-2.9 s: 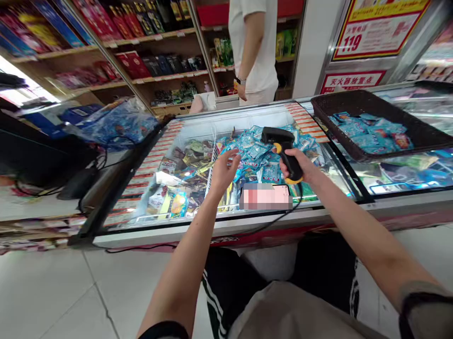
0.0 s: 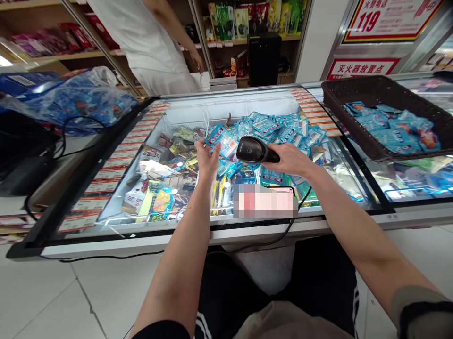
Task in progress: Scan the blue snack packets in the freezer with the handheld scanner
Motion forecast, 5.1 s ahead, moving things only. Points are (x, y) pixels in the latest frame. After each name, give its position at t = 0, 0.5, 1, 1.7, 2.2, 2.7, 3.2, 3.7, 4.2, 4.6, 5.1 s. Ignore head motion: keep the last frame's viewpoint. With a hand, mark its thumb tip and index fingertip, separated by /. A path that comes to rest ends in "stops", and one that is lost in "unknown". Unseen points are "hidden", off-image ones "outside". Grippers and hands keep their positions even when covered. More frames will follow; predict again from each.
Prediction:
black handheld barcode scanner: (255, 151) (260, 145) (263, 145) (261, 142) (279, 154) (349, 165) (269, 143) (259, 136) (255, 138) (255, 141) (255, 142)
blue snack packet: (222, 140) (206, 141) (190, 149) (194, 150) (194, 151) stops
left hand: (221, 143)/(210, 142) (205, 140)/(196, 140) (189, 151)/(170, 144) (196, 149)/(182, 140) (191, 147)/(183, 139) (188, 149)/(181, 141) (199, 146)/(196, 138) (220, 145)/(220, 138) (229, 133)/(229, 127) (225, 137)/(219, 134) (226, 136)/(219, 131)
right hand: (264, 164)/(265, 158) (266, 159)/(268, 152) (268, 158)/(272, 154) (273, 153)/(268, 138) (293, 168)/(287, 150) (359, 179)/(353, 157) (282, 158)/(277, 141) (266, 149)/(267, 144) (266, 148)/(264, 141) (265, 150)/(263, 140) (266, 152)/(264, 142)

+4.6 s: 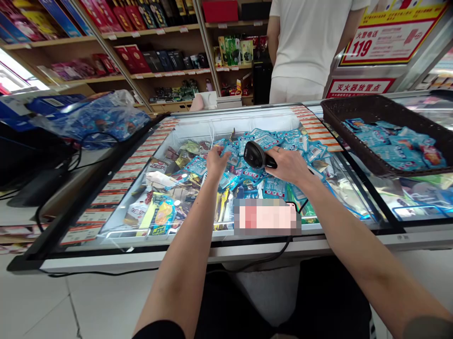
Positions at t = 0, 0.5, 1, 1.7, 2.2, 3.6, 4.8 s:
black handheld barcode scanner: (258, 156) (258, 157) (257, 159) (256, 159) (258, 158) (265, 146) (267, 149)
right hand: (268, 165)/(266, 156) (269, 167)/(266, 157) (267, 169)/(267, 160) (266, 170)/(267, 160) (269, 169)/(268, 159) (264, 160)/(273, 140) (304, 118)/(300, 176)

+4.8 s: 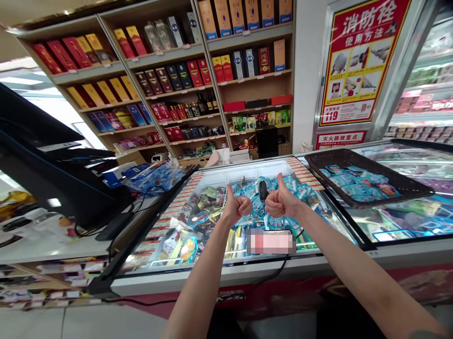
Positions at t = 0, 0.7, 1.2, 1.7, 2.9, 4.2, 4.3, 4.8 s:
blue snack packet: hidden hidden hidden (244, 197) (243, 192) (242, 193) (237, 192) (223, 200)
left hand: (229, 185)/(239, 208) (234, 190)/(239, 204) (243, 203)/(236, 199) (249, 210)/(243, 204) (238, 190)/(235, 190) (235, 191)/(232, 191) (229, 191)/(226, 192) (215, 201)/(208, 198)
right hand: (279, 176)/(280, 204) (271, 186)/(273, 195) (273, 200)/(272, 191) (273, 197)/(273, 184) (269, 204)/(269, 198) (269, 204)/(268, 197) (270, 204)/(270, 197) (274, 204)/(274, 198)

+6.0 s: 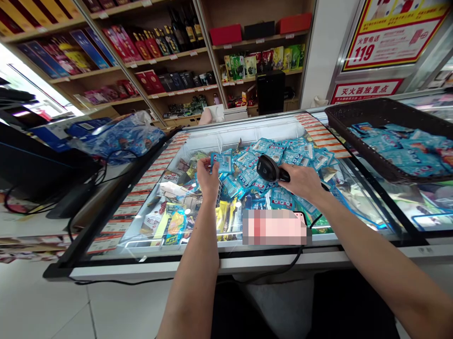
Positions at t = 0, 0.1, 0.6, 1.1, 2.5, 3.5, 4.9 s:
blue snack packet: (222, 163) (222, 161) (235, 162) (239, 162) (221, 161) (207, 174) (205, 175)
left hand: (218, 163)/(211, 161) (218, 162)/(211, 162) (227, 163)/(221, 163) (232, 163)/(225, 162) (213, 162)/(206, 161) (226, 173)/(227, 171) (233, 166)/(230, 161)

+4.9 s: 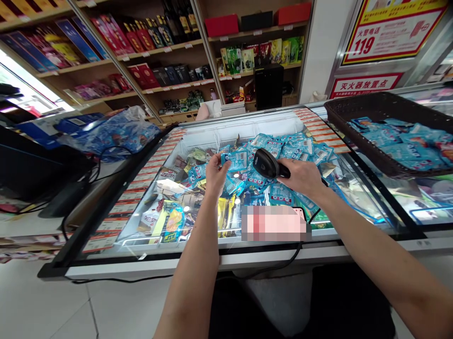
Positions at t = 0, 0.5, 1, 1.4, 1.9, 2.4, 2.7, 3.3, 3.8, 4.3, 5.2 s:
blue snack packet: (235, 160) (238, 160) (239, 161) (239, 162) (240, 162) (214, 161) (208, 165) stops
left hand: (231, 162)/(227, 156) (234, 161)/(231, 155) (236, 162)/(232, 157) (236, 163)/(233, 158) (236, 162)/(233, 158) (209, 161)/(202, 157) (203, 166)/(194, 161) (220, 167)/(221, 163) (247, 156)/(234, 160) (245, 160)/(233, 149) (239, 160)/(231, 152)

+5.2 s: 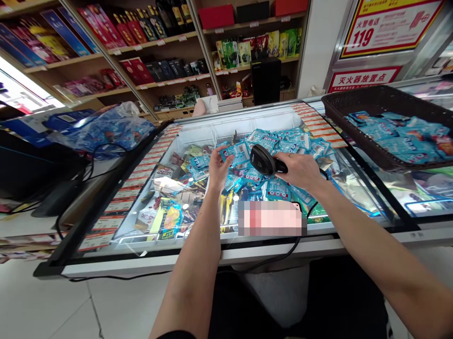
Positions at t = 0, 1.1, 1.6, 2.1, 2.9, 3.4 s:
black handheld barcode scanner: (265, 161) (262, 163) (261, 162) (265, 157) (272, 151) (273, 148)
blue snack packet: (234, 154) (235, 154) (235, 153) (222, 153) (220, 163) (220, 163)
left hand: (234, 156)/(227, 148) (235, 156)/(227, 145) (235, 156)/(228, 146) (221, 153)/(210, 147) (241, 159)/(234, 149) (265, 178)/(259, 156)
right hand: (276, 169)/(275, 159) (274, 171)/(273, 161) (273, 169)/(272, 160) (275, 168)/(272, 154) (280, 162)/(280, 150) (280, 160)/(281, 149)

